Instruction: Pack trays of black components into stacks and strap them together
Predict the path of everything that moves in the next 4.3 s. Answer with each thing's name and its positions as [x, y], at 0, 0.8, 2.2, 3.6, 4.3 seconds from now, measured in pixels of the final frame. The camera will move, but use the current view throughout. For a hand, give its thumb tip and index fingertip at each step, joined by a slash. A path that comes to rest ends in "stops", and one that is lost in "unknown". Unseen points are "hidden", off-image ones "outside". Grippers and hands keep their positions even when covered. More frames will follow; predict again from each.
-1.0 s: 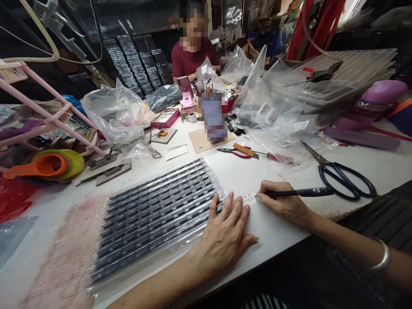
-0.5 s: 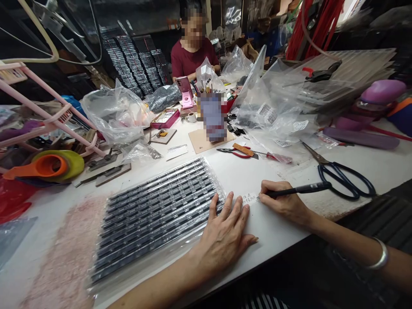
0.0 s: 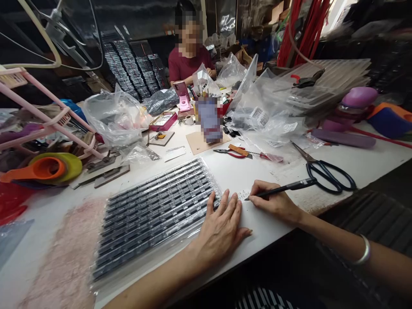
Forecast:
black marker pen: [283, 189] [281, 196] [281, 186] [253, 150] [253, 150]
small white paper label: [243, 196] [243, 196] [243, 196] [233, 188] [224, 201]
clear plastic tray lid: [158, 216] [158, 216] [158, 216] [182, 202] [173, 200]
left hand: [252, 231]/[243, 203] [251, 232]/[242, 203] [251, 232]/[243, 203] [135, 254]/[126, 235] [133, 293]/[115, 259]
right hand: [249, 196]/[255, 200] [247, 200]/[256, 206] [253, 194]/[261, 199] [236, 193]/[239, 195] [227, 197]/[228, 199]

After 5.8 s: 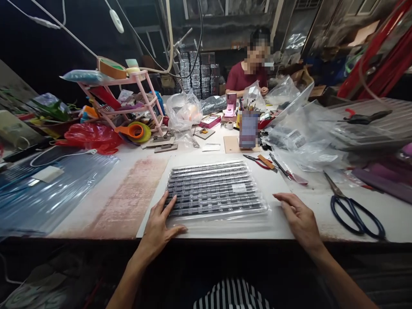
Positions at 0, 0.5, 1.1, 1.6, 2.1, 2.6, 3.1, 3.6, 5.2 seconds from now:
small white paper label: [239, 188] [238, 187] [246, 204] [322, 305] outside outside outside outside outside
tray of black components: [215, 190] [214, 193] [218, 202] [279, 267] outside outside outside outside outside
clear plastic tray lid: [216, 190] [213, 191] [217, 199] [270, 253] outside outside outside outside outside
left hand: [185, 225]/[177, 196] [179, 181]/[175, 175] [184, 183]/[186, 175] [237, 194]/[233, 193] outside [395, 302]/[353, 281] outside/[381, 273] [378, 292]/[367, 268] unknown
right hand: [281, 200]/[273, 196] [251, 172]/[246, 168] [263, 197]/[258, 185] outside/[341, 295] outside outside outside outside outside

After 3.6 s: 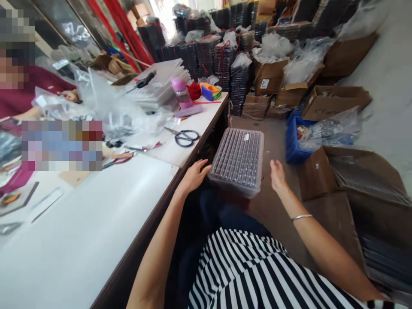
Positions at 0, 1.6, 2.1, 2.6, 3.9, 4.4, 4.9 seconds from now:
green plastic strap: hidden [259, 167] [263, 134] [227, 145] [262, 159] [263, 152] [237, 141]
right hand: [269, 158]/[268, 155] [262, 160]/[258, 163] [250, 149]/[247, 145] [240, 154]/[239, 146] unknown

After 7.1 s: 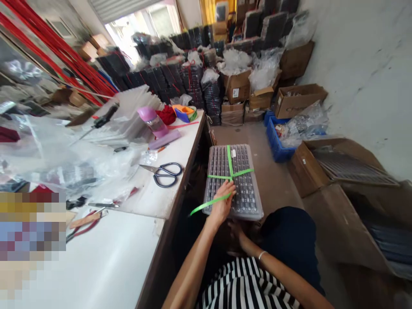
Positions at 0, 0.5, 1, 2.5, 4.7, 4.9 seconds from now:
green plastic strap: [232, 178] [231, 176] [231, 169] [238, 165] [246, 165] [247, 164]
left hand: [233, 190]/[237, 186] [233, 190]/[238, 189] [236, 184]/[240, 177] [245, 180]/[244, 188] [241, 157]/[238, 159] unknown

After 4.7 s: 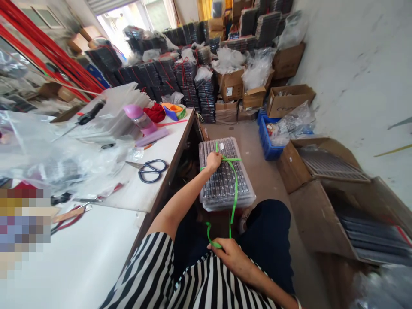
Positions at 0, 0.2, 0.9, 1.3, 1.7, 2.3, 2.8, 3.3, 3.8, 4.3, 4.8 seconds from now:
green plastic strap: [229, 163] [229, 162] [221, 177] [221, 174] [227, 178] [225, 179] [222, 176] [220, 171] [221, 173] [223, 176] [225, 175]
right hand: [210, 243]/[205, 250] [213, 239]/[207, 246] [241, 205]/[238, 219] [244, 207]/[250, 224] [246, 217]/[253, 235] [234, 223]/[238, 240] [244, 220]/[239, 232] [214, 180]/[217, 184] [231, 207]/[229, 212] [232, 209]/[230, 211] [233, 210]/[232, 216]

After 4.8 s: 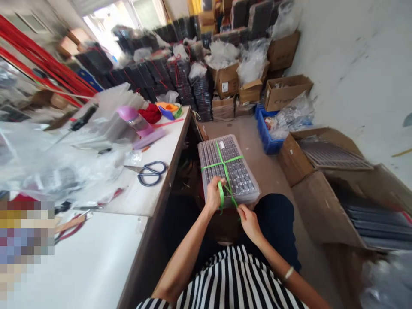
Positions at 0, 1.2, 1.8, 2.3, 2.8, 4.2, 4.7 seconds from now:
left hand: [223, 179]/[225, 185] [234, 189]/[230, 196] [231, 193]/[232, 198] [229, 193]/[237, 192] [227, 192]/[235, 192] [226, 193]/[232, 192] [230, 196]/[231, 196]
right hand: [236, 206]/[236, 212] [240, 206]/[235, 204] [238, 199]/[235, 197] [236, 193]/[236, 195] [230, 196]/[228, 197] [230, 200]/[232, 195] [235, 197]/[235, 196]

